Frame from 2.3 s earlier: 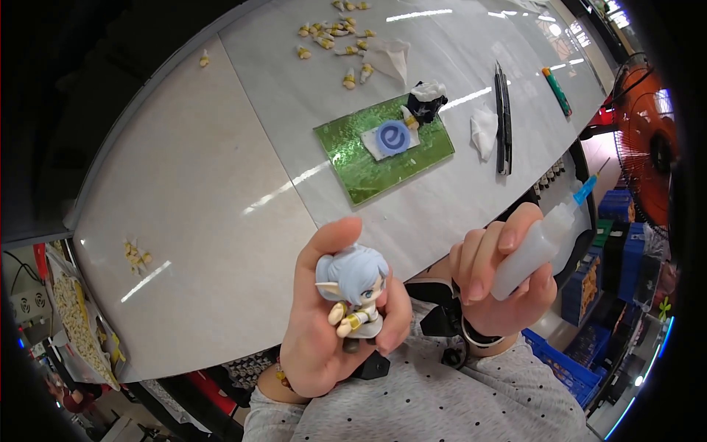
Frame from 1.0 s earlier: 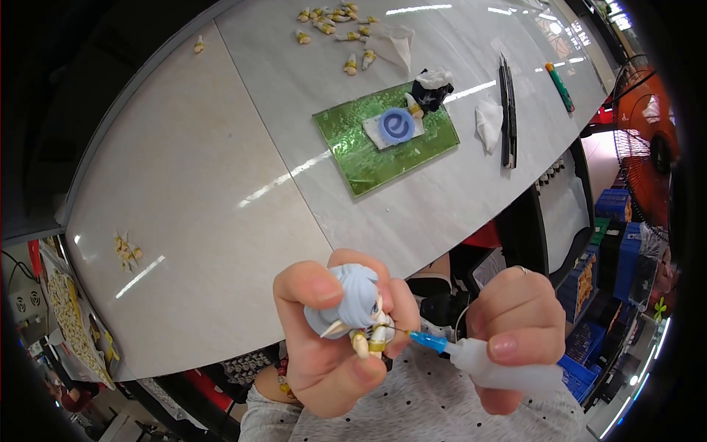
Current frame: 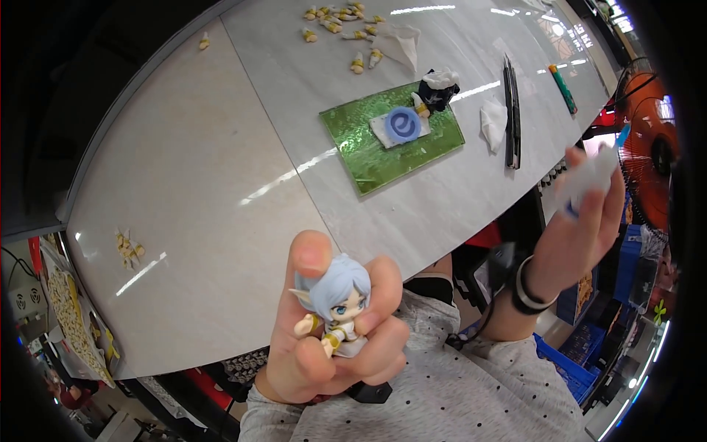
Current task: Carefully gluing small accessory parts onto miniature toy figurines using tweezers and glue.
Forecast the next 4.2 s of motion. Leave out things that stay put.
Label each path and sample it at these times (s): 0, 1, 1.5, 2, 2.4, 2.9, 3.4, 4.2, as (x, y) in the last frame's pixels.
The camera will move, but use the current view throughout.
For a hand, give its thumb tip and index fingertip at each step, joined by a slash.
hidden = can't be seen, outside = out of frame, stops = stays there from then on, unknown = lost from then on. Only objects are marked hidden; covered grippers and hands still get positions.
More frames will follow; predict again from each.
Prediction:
blue-haired elf figurine: (337, 305) (384, 358) (400, 348) (421, 343) (422, 342) (428, 337) (433, 337) (442, 331)
white glue bottle with blue tip: (589, 177) (569, 86) stops
black utility knife: (513, 115) (562, 130) (585, 282) (523, 326) (522, 322) (530, 325) (535, 324) (539, 313)
left hand: (290, 361)/(308, 255) (417, 406)/(380, 329) (429, 400)/(409, 315) (449, 389)/(447, 310) (447, 389)/(450, 303) (450, 389)/(458, 302) (452, 384)/(464, 307) (465, 371)/(470, 300)
right hand: (602, 182)/(604, 150) (575, 123)/(551, 88) (627, 316)/(597, 299) (503, 360)/(497, 331) (509, 348)/(490, 328) (492, 336)/(495, 332) (495, 339)/(493, 339) (494, 331)/(504, 327)

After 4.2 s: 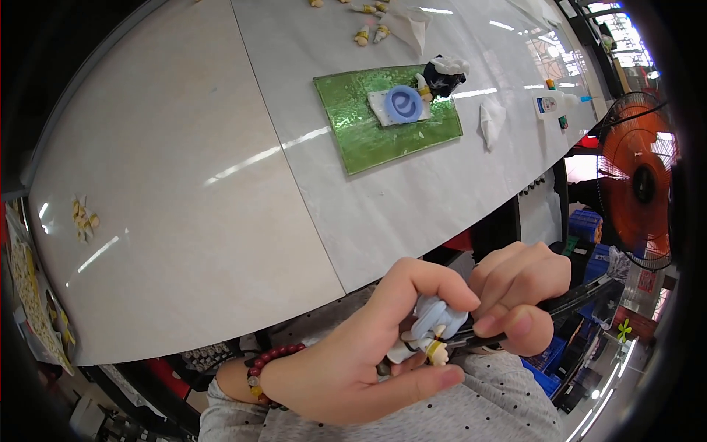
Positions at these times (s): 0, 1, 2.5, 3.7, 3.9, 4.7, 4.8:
blue-haired elf figurine: (432, 330) (435, 333) (444, 333) (438, 327) (433, 331) (415, 357) (410, 351)
black utility knife: (538, 314) (541, 317) (538, 315) (532, 317) (548, 234) (502, 124) (502, 124)
left hand: (456, 374)/(464, 298) (457, 378)/(469, 306) (464, 378)/(480, 303) (458, 384)/(485, 285) (452, 389)/(484, 291) (457, 410)/(485, 331) (444, 415)/(457, 315)
right hand: (489, 331)/(495, 328) (488, 335)/(503, 332) (519, 320)/(505, 322) (569, 295)/(532, 306) (587, 228)/(555, 223) (537, 125)/(544, 88) (570, 130)/(594, 110)

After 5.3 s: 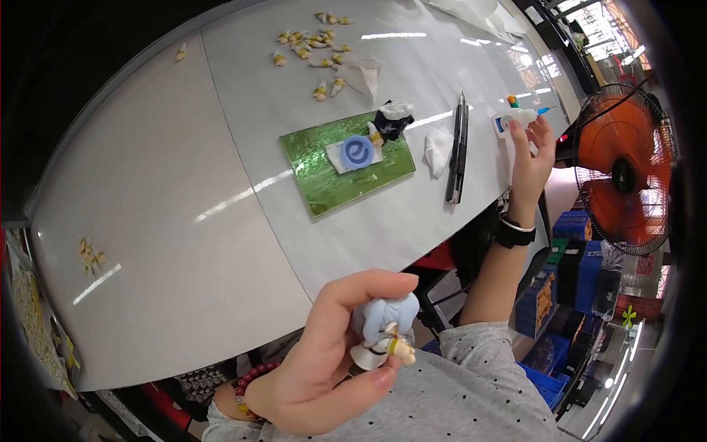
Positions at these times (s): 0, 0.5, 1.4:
left hand: (401, 385)/(394, 272) (401, 381)/(420, 266) (411, 395)/(392, 286)
right hand: (514, 122)/(536, 114) (547, 142)/(566, 137) (396, 357)/(397, 320)

